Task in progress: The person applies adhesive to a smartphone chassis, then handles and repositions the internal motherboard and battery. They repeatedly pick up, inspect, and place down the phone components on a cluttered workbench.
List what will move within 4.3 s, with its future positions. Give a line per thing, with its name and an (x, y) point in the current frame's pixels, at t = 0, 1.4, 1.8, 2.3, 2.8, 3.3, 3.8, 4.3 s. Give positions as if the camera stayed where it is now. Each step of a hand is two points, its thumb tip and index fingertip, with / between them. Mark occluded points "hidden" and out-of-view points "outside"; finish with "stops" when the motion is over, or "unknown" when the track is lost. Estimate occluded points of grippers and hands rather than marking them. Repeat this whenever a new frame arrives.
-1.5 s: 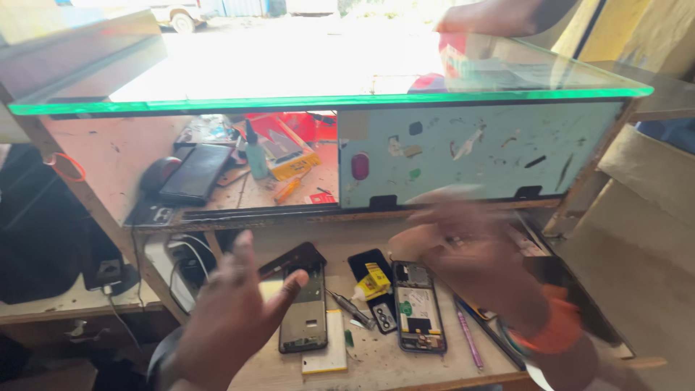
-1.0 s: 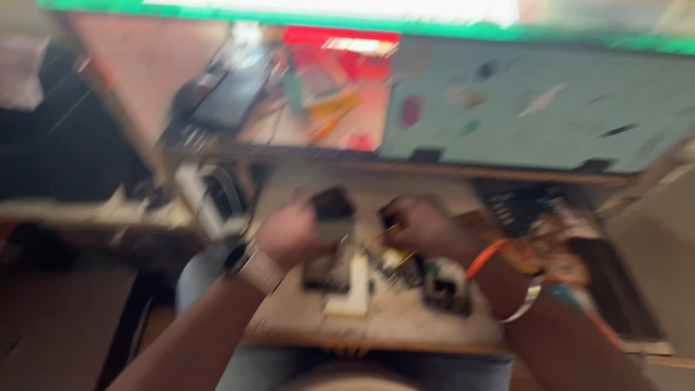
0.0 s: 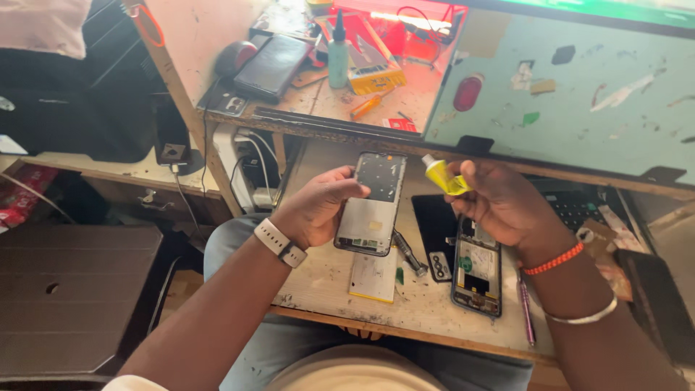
grey and black phone chassis: (370, 203) (385, 193) (384, 192) (399, 194) (403, 206) (401, 209) (402, 211) (412, 217)
yellow glue tube: (446, 177) (475, 154) (478, 155) (485, 150) (491, 152) (484, 156) (482, 162) (479, 183)
left hand: (367, 187)/(376, 177) (311, 135)/(390, 153) (301, 132)/(388, 150) (328, 127)/(405, 147) (348, 135)/(404, 163) (351, 137)/(403, 166) (354, 141)/(405, 168) (359, 141)/(411, 170)
right hand: (469, 167)/(449, 174) (482, 157)/(477, 151) (483, 158)/(479, 149) (474, 160)/(471, 148) (466, 162)/(469, 150) (470, 164)/(466, 153) (465, 171)/(466, 159) (444, 195)/(462, 174)

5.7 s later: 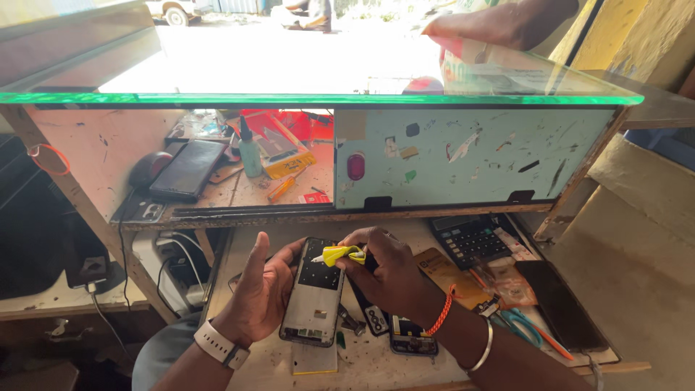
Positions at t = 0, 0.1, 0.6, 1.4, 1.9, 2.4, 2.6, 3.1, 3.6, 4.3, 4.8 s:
grey and black phone chassis: (315, 291) (316, 290) (317, 294) (302, 307) (309, 301) (317, 293) (318, 287) (325, 285) (296, 301) (320, 290) (324, 290)
yellow glue tube: (342, 255) (344, 254) (343, 252) (329, 267) (337, 262) (341, 264) (342, 263) (344, 259) (325, 268) (337, 267) (336, 272)
left hand: (259, 232)/(317, 243) (259, 232)/(317, 244) (258, 228)/(333, 232) (279, 243)/(312, 257) (283, 235)/(333, 250) (262, 232)/(324, 249) (256, 232)/(322, 245) (257, 232)/(325, 241) (238, 236)/(304, 242) (259, 234)/(328, 244) (262, 233)/(332, 245)
right hand: (340, 264)/(349, 242) (341, 263)/(350, 241) (344, 261)/(348, 236) (333, 275)/(336, 249) (339, 266)/(343, 244) (340, 271)/(345, 250) (342, 272)/(346, 250) (349, 268)/(353, 246) (323, 276)/(328, 247) (337, 273)/(342, 254) (335, 279)/(340, 260)

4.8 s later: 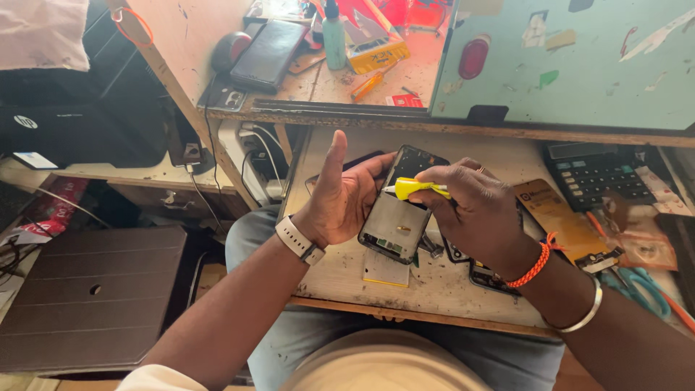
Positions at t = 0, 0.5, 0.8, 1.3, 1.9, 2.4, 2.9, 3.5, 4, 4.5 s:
grey and black phone chassis: (403, 205) (370, 205) (364, 203) (379, 214) (371, 221) (371, 220) (375, 217) (368, 225) stops
yellow glue tube: (418, 188) (453, 160) (437, 184) (445, 203) (451, 206) (449, 203) (447, 199) (441, 207) stops
left hand: (336, 130)/(413, 157) (348, 140)/(385, 160) (352, 134)/(357, 145) (361, 135)/(378, 150) (367, 138)/(370, 152) (367, 140)/(371, 162) (374, 165)/(391, 160) (327, 88)/(287, 78) outside (416, 119)/(402, 94)
right hand: (414, 195)/(424, 174) (444, 162)/(460, 144) (430, 183)/(442, 169) (434, 188)/(450, 182) (419, 224)/(435, 206) (423, 225)/(437, 217) (423, 198)/(434, 158) (423, 178)/(494, 95) (434, 182)/(485, 110) (435, 175)/(470, 119)

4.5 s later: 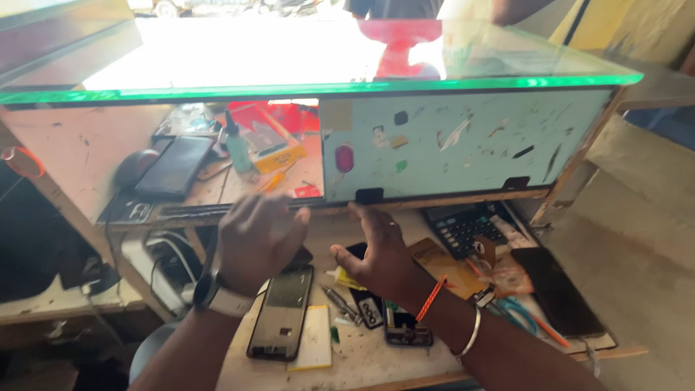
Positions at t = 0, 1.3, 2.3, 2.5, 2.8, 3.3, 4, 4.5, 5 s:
grey and black phone chassis: (281, 312) (281, 312) (281, 312) (281, 312) (281, 312) (281, 314) (287, 289) (306, 254) (320, 242)
left hand: (303, 212)/(288, 197) (343, 297)/(351, 291) (331, 265)/(322, 258) (332, 262)/(324, 257) (327, 247)/(306, 229) (318, 277)/(293, 242) (298, 267)/(280, 236) (300, 241)/(286, 207) (318, 241)/(299, 201)
right hand: (337, 249)/(354, 201) (341, 282)/(341, 261) (326, 294)/(326, 266) (324, 294)/(326, 268) (335, 265)/(338, 222) (349, 245)/(357, 229) (348, 245)/(358, 230) (345, 247)/(337, 235) (334, 256)/(333, 231)

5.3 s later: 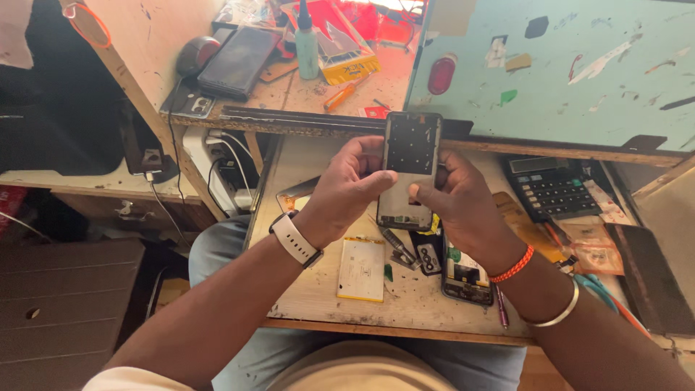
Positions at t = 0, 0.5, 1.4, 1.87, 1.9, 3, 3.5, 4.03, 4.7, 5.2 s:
grey and black phone chassis: (409, 171) (406, 172) (356, 169) (360, 178) (360, 180) (357, 232) (353, 230) (359, 262) stops
left hand: (391, 175)/(390, 145) (384, 149)/(392, 153) (339, 120)/(349, 131) (351, 126)/(354, 140) (353, 126)/(356, 141) (386, 174)/(368, 188) (379, 171)/(346, 170) (387, 173)/(341, 171) (370, 179)/(334, 186) (398, 191)/(394, 124)
right hand: (412, 190)/(413, 162) (414, 180)/(407, 163) (384, 244)/(396, 213) (389, 229)/(398, 225) (392, 227)/(401, 224) (411, 207)/(425, 200) (405, 222)/(419, 212) (404, 204)/(418, 201) (409, 193)/(415, 187) (404, 191)/(468, 119)

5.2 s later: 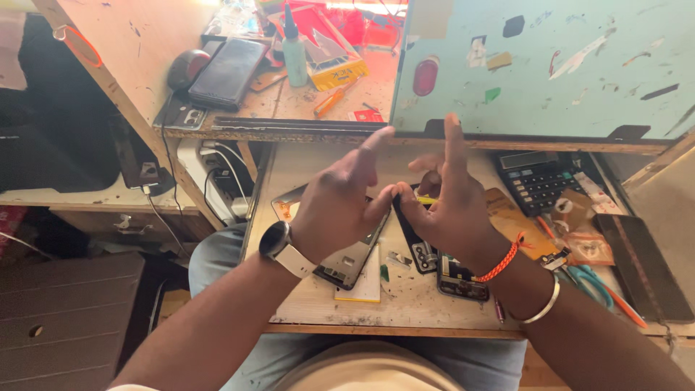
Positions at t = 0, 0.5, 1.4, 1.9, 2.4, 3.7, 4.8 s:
grey and black phone chassis: (353, 250) (353, 250) (353, 250) (353, 250) (353, 250) (353, 250) (374, 190)
left hand: (393, 190)/(385, 127) (390, 209)/(398, 187) (389, 192)/(371, 195) (386, 183)/(371, 122) (385, 189)/(376, 124) (368, 185)/(349, 153) (364, 177)/(366, 152)
right hand: (400, 190)/(455, 118) (399, 204)/(392, 192) (411, 187)/(457, 119) (410, 181)/(427, 161) (404, 197)/(434, 133) (451, 149)/(462, 137) (422, 166)/(418, 154)

